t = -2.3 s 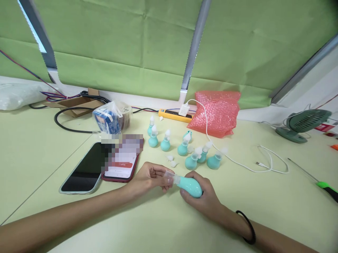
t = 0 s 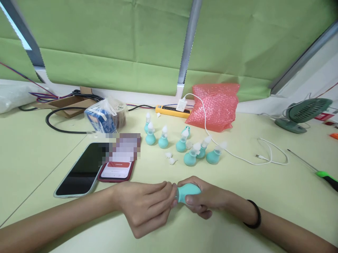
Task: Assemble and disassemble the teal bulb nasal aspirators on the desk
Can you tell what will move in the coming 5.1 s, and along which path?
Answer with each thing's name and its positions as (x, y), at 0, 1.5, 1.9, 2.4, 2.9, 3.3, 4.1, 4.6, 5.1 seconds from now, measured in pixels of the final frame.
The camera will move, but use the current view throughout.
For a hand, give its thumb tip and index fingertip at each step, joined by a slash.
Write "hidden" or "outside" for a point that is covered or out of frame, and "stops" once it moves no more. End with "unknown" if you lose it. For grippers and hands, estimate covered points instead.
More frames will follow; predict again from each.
teal aspirator bulb: (189, 193) (193, 198) (191, 192) (193, 191) (189, 194) (189, 195) (145, 154) (142, 156) (142, 156)
clear plastic aspirator chamber: (175, 194) (176, 190) (177, 182) (178, 182) (175, 186) (176, 187) (148, 146) (145, 147) (145, 147)
white aspirator nozzle tip: (172, 161) hidden hidden (167, 174) (165, 182) (166, 183) (149, 140) (145, 141) (145, 141)
left hand: (171, 208)/(170, 205) (167, 175)/(171, 170) (160, 175)/(161, 179) (168, 185)/(170, 175) (167, 190)/(171, 187) (168, 193)/(171, 190) (148, 144)/(153, 131) (159, 173)/(167, 169) (171, 178)/(176, 166)
right hand: (184, 199)/(183, 200) (181, 205)/(180, 196) (178, 194)/(185, 199) (180, 193)/(183, 196) (177, 197)/(176, 197) (178, 199)/(178, 199) (178, 197)/(174, 181) (186, 185)/(178, 183) (189, 141)/(193, 137)

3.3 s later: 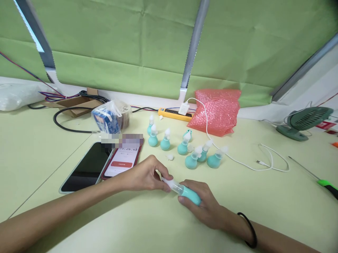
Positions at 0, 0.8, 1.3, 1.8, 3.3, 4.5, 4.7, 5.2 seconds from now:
teal aspirator bulb: (191, 195) (150, 155) (148, 156) stops
clear plastic aspirator chamber: (177, 188) (152, 147) (149, 148) stops
white aspirator nozzle tip: (169, 183) (153, 141) (149, 142) stops
clear plastic aspirator chamber: hidden hidden hidden hidden hidden (174, 180) (170, 189) (172, 187)
left hand: (172, 192)/(174, 189) (153, 145)/(158, 133) (164, 172)/(172, 169) (174, 178)/(178, 168) (163, 177)/(164, 179) (164, 180)/(170, 179) (165, 182)/(170, 183) (164, 180)/(170, 179)
right hand: (181, 199)/(180, 198) (181, 197)/(177, 181) (190, 184)/(183, 181) (192, 144)/(195, 140) (194, 141)/(191, 139) (178, 183)/(172, 173) (181, 182)/(168, 179) (174, 192)/(167, 187)

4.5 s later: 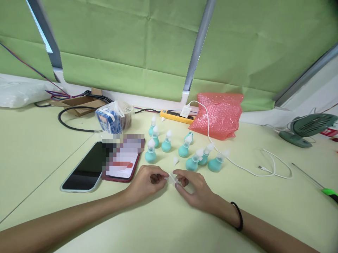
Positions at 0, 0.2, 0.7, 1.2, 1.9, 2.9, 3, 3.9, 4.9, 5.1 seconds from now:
clear plastic aspirator chamber: (175, 181) (171, 190) (173, 189) (171, 185) (173, 186) (172, 186) (172, 186) (172, 186) (166, 192) (167, 192)
left hand: (165, 181)/(171, 181) (166, 183)/(171, 185) (165, 181)/(171, 181) (167, 183)/(172, 181) (171, 188)/(175, 187) (166, 187)/(174, 185) (165, 188)/(174, 184) (164, 188)/(176, 186) (175, 200)/(170, 204) (175, 206)/(175, 198)
right hand: (178, 184)/(173, 174) (181, 184)/(169, 180) (175, 193)/(168, 188) (176, 190)/(173, 190) (175, 193)/(175, 180) (175, 192)/(174, 181) (175, 192)/(174, 181) (175, 190)/(172, 179) (176, 198)/(170, 195) (177, 197)/(172, 195)

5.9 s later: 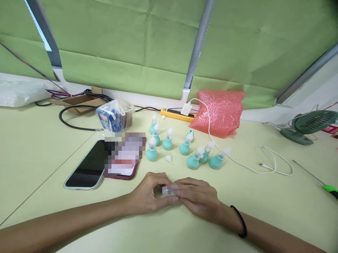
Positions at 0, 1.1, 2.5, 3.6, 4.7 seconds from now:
teal aspirator bulb: (190, 134) (189, 133) (184, 185) (188, 187) (187, 189)
clear plastic aspirator chamber: (168, 191) (167, 185) (168, 178) (171, 181) (173, 185)
left hand: (179, 201)/(177, 196) (173, 192)/(176, 184) (170, 181)/(175, 174) (173, 186)/(176, 181) (170, 192)/(182, 175)
right hand: (180, 196)/(173, 195) (194, 139)/(189, 135) (179, 189)/(177, 181) (182, 188)/(180, 182) (177, 199)/(176, 189)

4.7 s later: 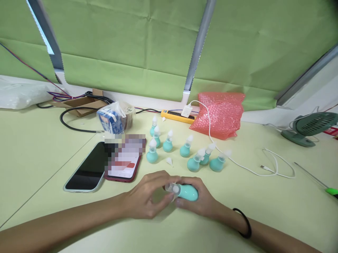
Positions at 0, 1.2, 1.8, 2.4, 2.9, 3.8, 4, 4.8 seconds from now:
teal aspirator bulb: (188, 192) (194, 194) (192, 193) (193, 194) (193, 194) (192, 197) (191, 195) (210, 155)
clear plastic aspirator chamber: (173, 188) (180, 184) (180, 183) (179, 184) (179, 185) (178, 189) (177, 187) (226, 147)
white aspirator nozzle tip: (169, 161) (169, 170) (172, 177) (171, 178) (172, 180) (170, 183) (169, 182) (238, 142)
left hand: (171, 196)/(182, 178) (172, 175)/(168, 163) (171, 174)/(167, 172) (173, 176)/(171, 177) (175, 179)/(170, 182) (175, 185)/(173, 185) (173, 182)/(172, 184) (169, 180)/(176, 174)
right hand: (178, 203)/(177, 192) (181, 196)/(181, 190) (180, 195)/(182, 194) (178, 196)/(179, 194) (179, 196)/(181, 197) (178, 200)/(181, 201) (177, 197)/(181, 200) (218, 155)/(222, 146)

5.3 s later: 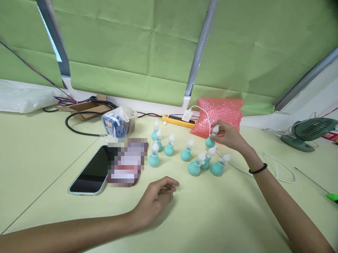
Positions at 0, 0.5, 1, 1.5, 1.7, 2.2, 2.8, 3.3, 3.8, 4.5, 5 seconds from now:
teal aspirator bulb: (210, 142) (204, 150) stops
clear plastic aspirator chamber: (213, 135) (212, 138) (210, 141) (208, 144) stops
white aspirator nozzle tip: (216, 129) (214, 134) (211, 139) stops
teal bulb aspirator with clear chamber: (195, 168) (195, 168) (195, 168) (173, 209) (164, 203) (165, 204) (163, 204) (162, 205) (169, 203) (162, 204) (164, 204)
white aspirator nozzle tip: (202, 156) (202, 156) (202, 156) (180, 187) hidden hidden hidden (173, 174) stops
left hand: (173, 193)/(179, 188) (173, 194)/(180, 192) (174, 196)/(181, 195) (178, 205)/(184, 197) (175, 190)/(178, 192) (179, 191)/(184, 191) (178, 192)/(178, 197) (172, 185)/(175, 189) (176, 189)/(168, 187) (174, 189)/(171, 190) (174, 189)/(175, 188)
right hand: (211, 136)/(211, 128) (213, 139)/(208, 131) (209, 165)/(198, 160) (173, 197)/(179, 197) (172, 169)/(181, 180) (171, 168)/(177, 183) (170, 170)/(181, 176) (178, 172)/(179, 175) (179, 185)/(175, 184) (177, 191)/(175, 193) (179, 190)/(177, 193)

